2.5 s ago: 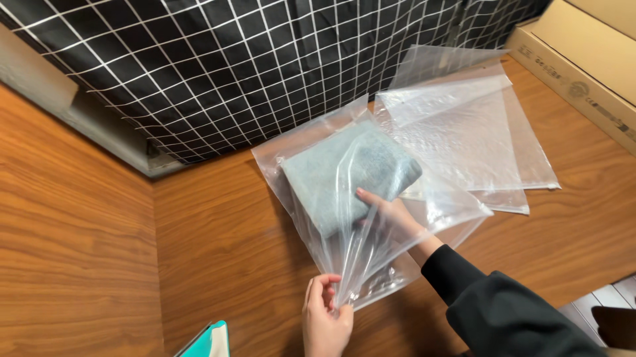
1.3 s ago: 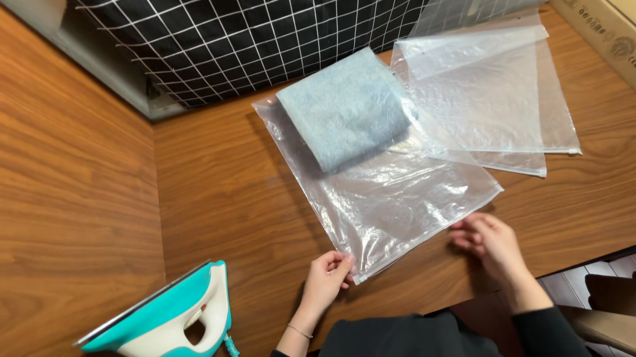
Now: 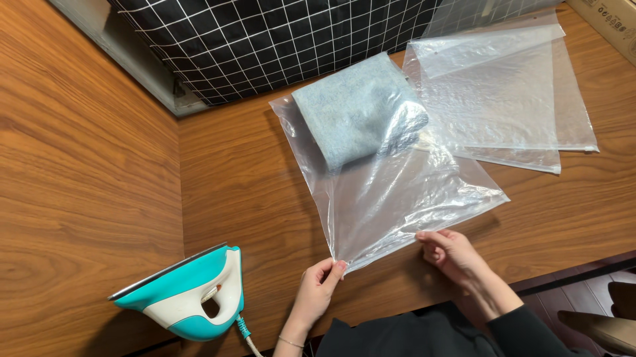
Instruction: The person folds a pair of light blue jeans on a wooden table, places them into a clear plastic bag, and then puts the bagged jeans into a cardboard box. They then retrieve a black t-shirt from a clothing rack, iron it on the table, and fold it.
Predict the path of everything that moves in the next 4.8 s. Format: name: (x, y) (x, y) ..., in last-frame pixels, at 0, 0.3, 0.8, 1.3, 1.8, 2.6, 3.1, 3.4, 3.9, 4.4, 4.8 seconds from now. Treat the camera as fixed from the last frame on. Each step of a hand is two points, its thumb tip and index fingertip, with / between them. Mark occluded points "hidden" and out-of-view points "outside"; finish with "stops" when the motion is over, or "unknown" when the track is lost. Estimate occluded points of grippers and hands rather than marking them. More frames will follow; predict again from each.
folded light blue jeans: (359, 109) (359, 109) (359, 109) (359, 109) (371, 152) (383, 184) (381, 178) (382, 175) (382, 173) (385, 181) (382, 186)
clear plastic zip bag: (378, 161) (375, 161) (370, 173) (372, 171) (388, 187) (386, 192) (386, 187) (385, 184) (386, 180) (387, 184) (378, 190)
left hand: (340, 263)/(333, 286) (330, 266)/(324, 286) (291, 278)/(306, 281) (301, 207)/(318, 198) (304, 220)/(315, 231) (343, 196)/(329, 170) (373, 170)/(369, 147) (373, 170)/(371, 146) (374, 172)/(372, 145) (331, 173)/(325, 156) (296, 219)/(293, 209)
right hand: (415, 238)/(422, 242) (469, 219)/(471, 219) (494, 218)/(491, 215) (428, 172)/(414, 158) (469, 186)/(454, 179) (432, 155)/(468, 122) (394, 160)/(391, 142) (394, 158)/(392, 141) (392, 161)/(393, 143) (429, 164)/(440, 142) (438, 186)/(432, 187)

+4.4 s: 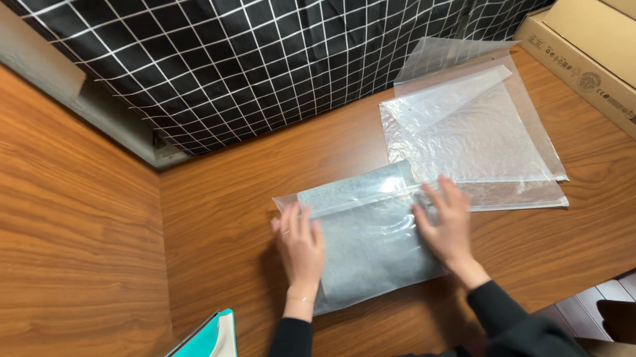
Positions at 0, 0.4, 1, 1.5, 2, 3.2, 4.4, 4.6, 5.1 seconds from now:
folded light blue jeans: (370, 234) (368, 237) (260, 216) (242, 220) stops
clear plastic zip bag: (372, 236) (364, 241) (257, 219) (244, 221) stops
left hand: (315, 225)/(307, 208) (283, 276)/(278, 264) (297, 297)/(268, 278) (308, 297)/(282, 275) (328, 308)/(295, 295) outside outside outside outside
right hand: (410, 209)/(418, 187) (422, 231)/(416, 230) (306, 202)/(307, 208) (348, 222)/(338, 220) (392, 259)/(374, 257) outside outside outside outside

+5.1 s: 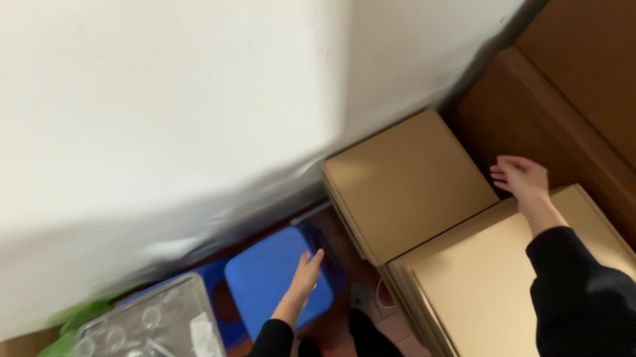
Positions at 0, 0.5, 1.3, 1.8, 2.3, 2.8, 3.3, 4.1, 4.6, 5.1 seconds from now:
flat brown cardboard box: (409, 184) (398, 219) (446, 265) (490, 284) (503, 278) outside outside outside outside outside
left hand: (318, 252)/(304, 254) (324, 267)/(332, 270) (344, 315)/(350, 311) (352, 299)/(362, 298) (348, 311)/(353, 302) outside/(450, 353) outside outside outside outside
right hand: (495, 166)/(495, 162) (495, 233)/(514, 227) (575, 308)/(589, 303) outside outside outside outside outside outside outside

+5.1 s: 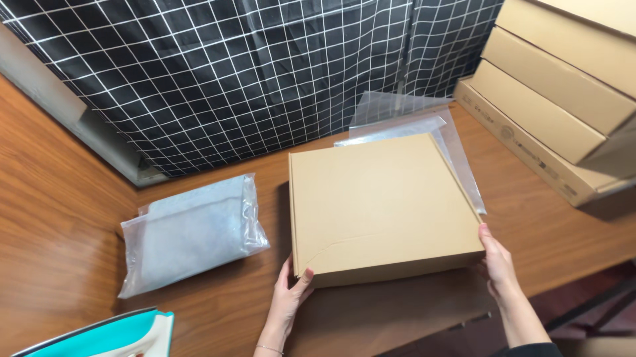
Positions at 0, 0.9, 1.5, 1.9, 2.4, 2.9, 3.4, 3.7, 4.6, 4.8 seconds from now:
folded light blue jeans: (194, 233) (194, 233) (194, 233) (194, 233) (194, 233) (194, 233) (188, 228) (197, 226) (367, 185) (399, 188)
clear plastic zip bag: (193, 235) (193, 235) (193, 235) (193, 235) (193, 235) (193, 235) (183, 229) (189, 228) (367, 188) (400, 192)
flat brown cardboard box: (380, 201) (370, 196) (380, 208) (391, 209) stops
left hand: (306, 270)/(295, 252) (307, 274)/(300, 303) (287, 114)/(300, 134) (261, 42)/(269, 49) (252, 206)/(263, 204) (198, 276)/(207, 273) (193, 271)/(205, 270) (175, 271)/(192, 263) (306, 248)/(313, 226) (332, 212)/(340, 204)
right hand: (479, 227)/(468, 234) (467, 194)/(457, 207) (468, 212)/(462, 201) (484, 220)/(478, 210) (454, 198)/(455, 187) (230, 226)/(259, 196) (215, 217)/(223, 219) (216, 211)/(224, 207) (429, 191)/(429, 156) (454, 196)/(452, 169)

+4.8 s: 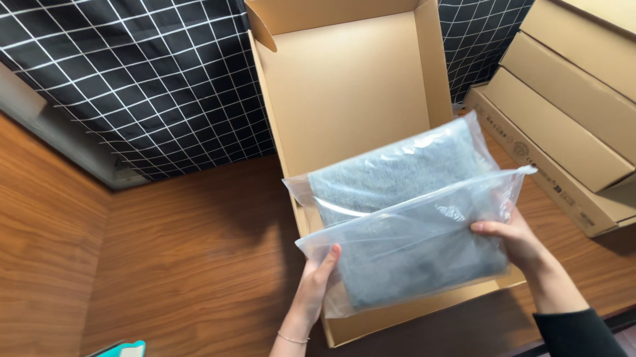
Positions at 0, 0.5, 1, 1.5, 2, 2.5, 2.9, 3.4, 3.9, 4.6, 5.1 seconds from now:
folded light blue jeans: (409, 216) (396, 238) (391, 236) (391, 236) (391, 236) (391, 236) hidden hidden hidden hidden hidden
clear plastic zip bag: (409, 220) (396, 240) (392, 240) (392, 240) (392, 240) (392, 240) hidden hidden hidden hidden hidden
flat brown cardboard box: (397, 233) (397, 233) (397, 233) (397, 233) (393, 230) (401, 230) (423, 217) (413, 229) (403, 227) (401, 215) (409, 175)
left hand: (333, 245)/(341, 231) (333, 247)/(347, 251) (366, 237)/(348, 210) (303, 178)/(304, 174) (299, 167)/(284, 155) (312, 227)/(303, 211) (296, 279)/(314, 251) (313, 329)/(314, 301) (324, 354)/(308, 328) (286, 345)/(289, 295) (284, 225)/(269, 207)
right hand: (471, 228)/(468, 194) (435, 229)/(441, 219) (428, 220)/(428, 193) (463, 152)/(459, 142) (455, 124)/(447, 123) (490, 168)/(477, 170) (548, 241)/(561, 213) (570, 272)/(558, 265) (521, 301)/(518, 297) (586, 268)/(567, 246) (572, 157)/(587, 189)

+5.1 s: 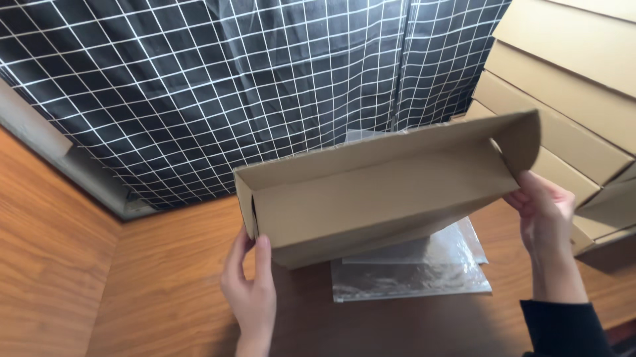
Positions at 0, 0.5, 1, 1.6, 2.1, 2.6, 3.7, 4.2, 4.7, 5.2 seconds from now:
flat brown cardboard box: (383, 198) (371, 171) (378, 180) (379, 186) (392, 279) (382, 329) outside outside outside outside
left hand: (260, 242)/(249, 228) (257, 202)/(249, 191) (274, 196)/(242, 157) (257, 213)/(242, 190) (267, 281)/(287, 272) (270, 337)/(277, 324) outside outside outside outside
right hand: (518, 178)/(534, 206) (485, 146)/(487, 138) (532, 107)/(479, 124) (493, 159)/(485, 117) (506, 246)/(474, 231) (476, 335)/(452, 343) (472, 343)/(457, 346) outside outside outside

